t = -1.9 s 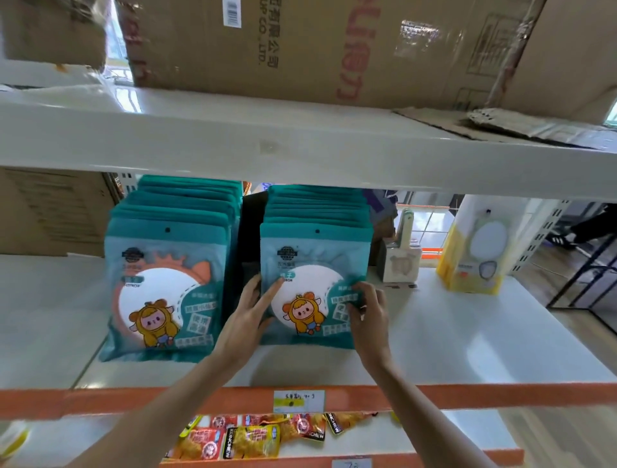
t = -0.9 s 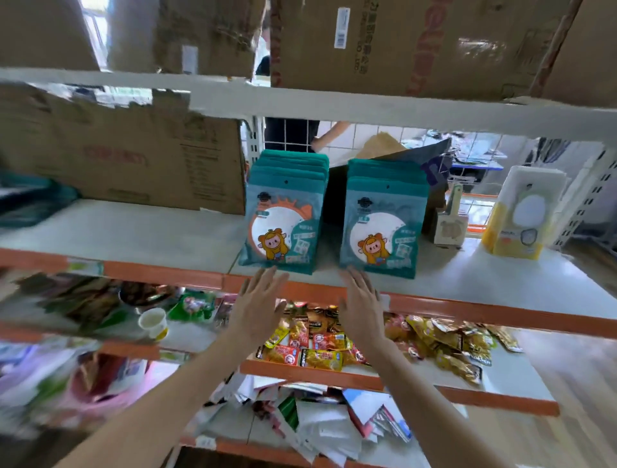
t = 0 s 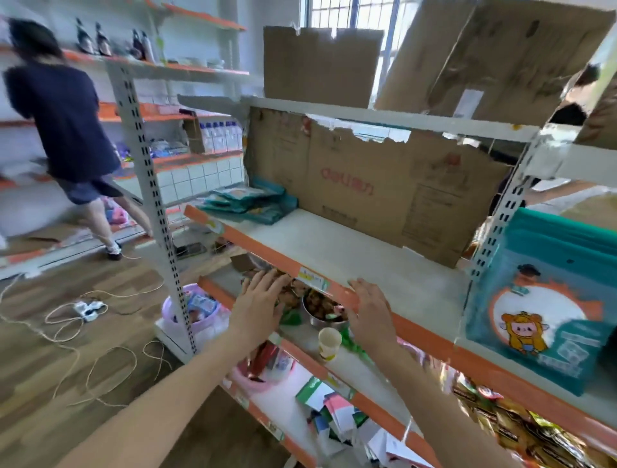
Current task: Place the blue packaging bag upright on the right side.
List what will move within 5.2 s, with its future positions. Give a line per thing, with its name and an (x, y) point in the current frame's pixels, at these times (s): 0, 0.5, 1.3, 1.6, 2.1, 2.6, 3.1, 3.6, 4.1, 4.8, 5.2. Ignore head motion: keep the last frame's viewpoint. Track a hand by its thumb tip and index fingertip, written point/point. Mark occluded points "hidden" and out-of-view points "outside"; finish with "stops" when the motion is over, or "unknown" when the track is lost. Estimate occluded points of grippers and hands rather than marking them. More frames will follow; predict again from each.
blue bag with orange-rimmed item: (245, 193) (245, 193) (245, 193) (247, 191) (248, 193) (252, 196) (252, 206) (268, 212) (355, 257) (513, 364) outside
left hand: (276, 316)/(285, 284) (192, 238)/(196, 216) (214, 197)/(218, 180) (225, 197)/(232, 182) (230, 206)/(242, 194) (228, 193)/(232, 180) (228, 199)/(232, 189) (242, 207)/(248, 192) (322, 246)/(332, 230) (456, 337)/(487, 315) (582, 364)/(609, 332)
right hand: (348, 299)/(350, 275) (245, 247)/(254, 231) (250, 198)/(255, 192) (254, 195)/(259, 190) (255, 195)/(258, 188) (265, 196)/(267, 187) (269, 208)/(271, 199) (287, 220)/(289, 208) (379, 278)/(388, 262) (568, 431)/(590, 410) outside

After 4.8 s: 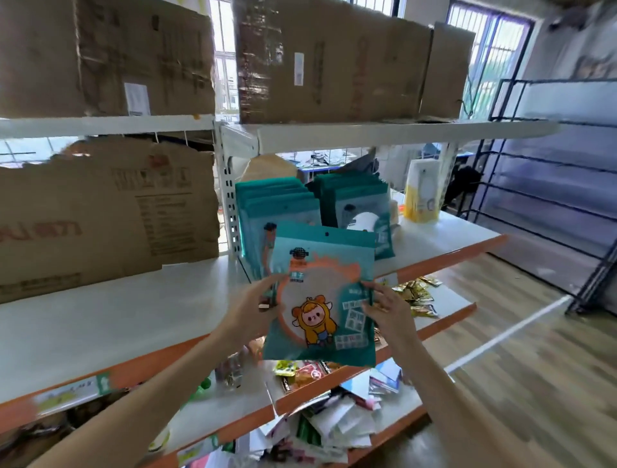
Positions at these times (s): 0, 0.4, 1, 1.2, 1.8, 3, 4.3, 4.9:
blue bag with orange-rimmed item: (321, 294) (362, 254) (364, 231) (362, 230) (357, 235) (354, 231) stops
left hand: (282, 308)/(288, 275) (336, 264)/(333, 237) (350, 243)/(345, 219) (351, 241)/(346, 221) (351, 245)/(344, 224) (358, 251)/(354, 236) outside outside
right hand: (361, 306)/(362, 287) (398, 264)/(395, 243) (395, 231)/(393, 213) (393, 228)/(390, 214) (388, 232)/(385, 217) (381, 250)/(379, 227) (50, 364)/(27, 344) outside

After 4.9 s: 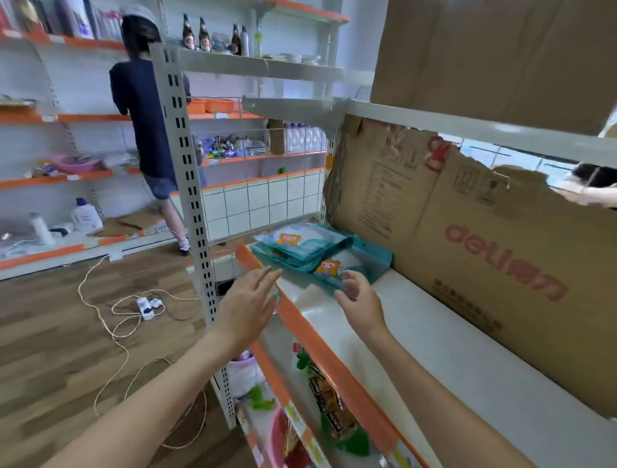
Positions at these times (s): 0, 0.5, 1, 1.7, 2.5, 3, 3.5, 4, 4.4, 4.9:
blue bag with gray-rimmed item: (301, 240) (301, 240) (304, 239) (314, 246) (301, 350) outside hidden hidden hidden hidden
left hand: (274, 296)/(278, 276) (279, 265)/(296, 240) (293, 253)/(309, 239) (284, 237)/(296, 229) (219, 347)/(237, 323) outside unknown
right hand: (336, 290)/(340, 273) (327, 247)/(334, 238) (322, 241)/(326, 233) (331, 248)/(337, 232) (334, 396)/(344, 365) outside unknown

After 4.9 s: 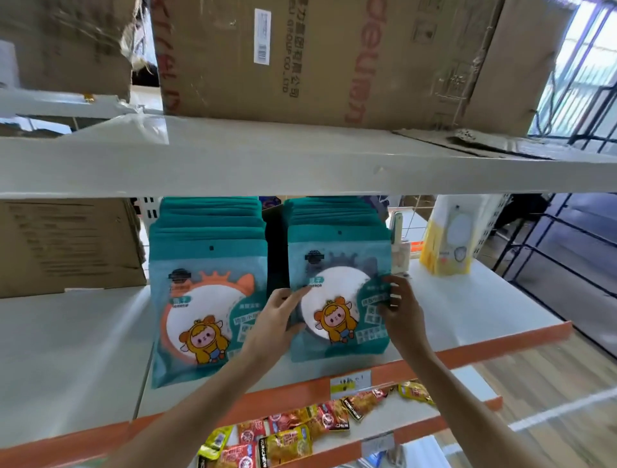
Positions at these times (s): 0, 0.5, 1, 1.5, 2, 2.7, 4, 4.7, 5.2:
left hand: (303, 323)/(307, 283) (308, 321)/(312, 289) (311, 322)/(312, 288) (308, 325)/(314, 287) (306, 338)/(308, 305) outside unknown
right hand: (384, 304)/(382, 282) (383, 296)/(380, 278) (375, 298)/(381, 274) (358, 325)/(360, 283) (369, 328)/(361, 296) (148, 440)/(116, 406) outside outside outside

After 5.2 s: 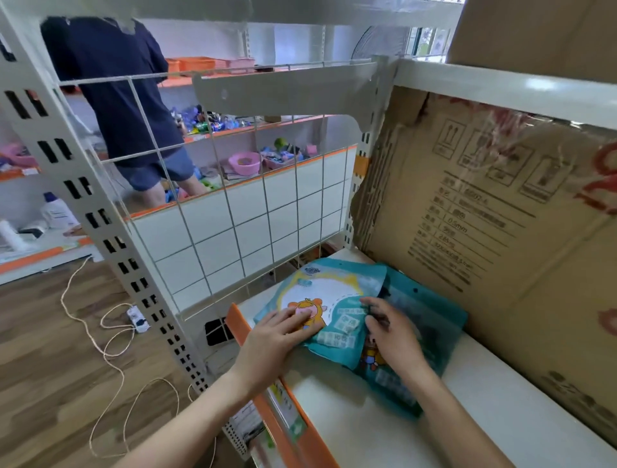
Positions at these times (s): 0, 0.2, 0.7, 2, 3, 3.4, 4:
blue bag with yellow-rimmed item: (323, 304) (327, 304) (380, 348) outside hidden outside outside
left hand: (303, 342)/(321, 324) (311, 340)/(331, 325) (323, 343)/(334, 322) unknown
right hand: (367, 314)/(357, 298) (364, 316)/(364, 302) (433, 377)/(432, 349) unknown

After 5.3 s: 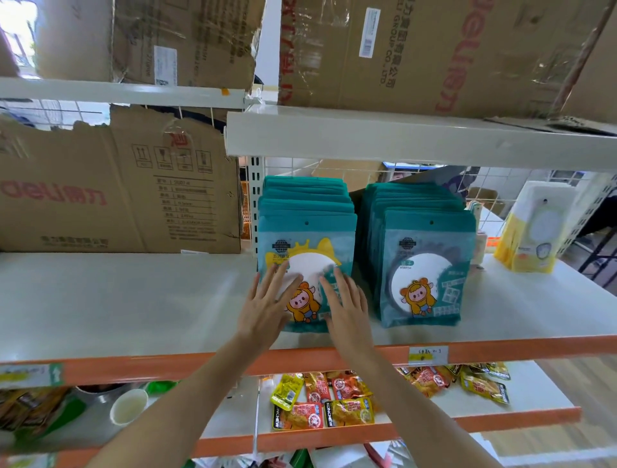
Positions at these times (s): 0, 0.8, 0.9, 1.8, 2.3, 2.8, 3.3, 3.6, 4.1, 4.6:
blue bag with yellow-rimmed item: (307, 272) (300, 271) (300, 269) (322, 270) (322, 270) hidden hidden hidden hidden hidden
left hand: (284, 327)/(294, 279) (287, 314)/(293, 274) (294, 299)/(297, 266) (99, 352)/(92, 326) outside outside outside outside outside outside
right hand: (327, 325)/(324, 277) (331, 303)/(320, 262) (329, 294)/(323, 258) (176, 311)/(167, 285) (3, 322)/(6, 298) outside outside outside outside outside

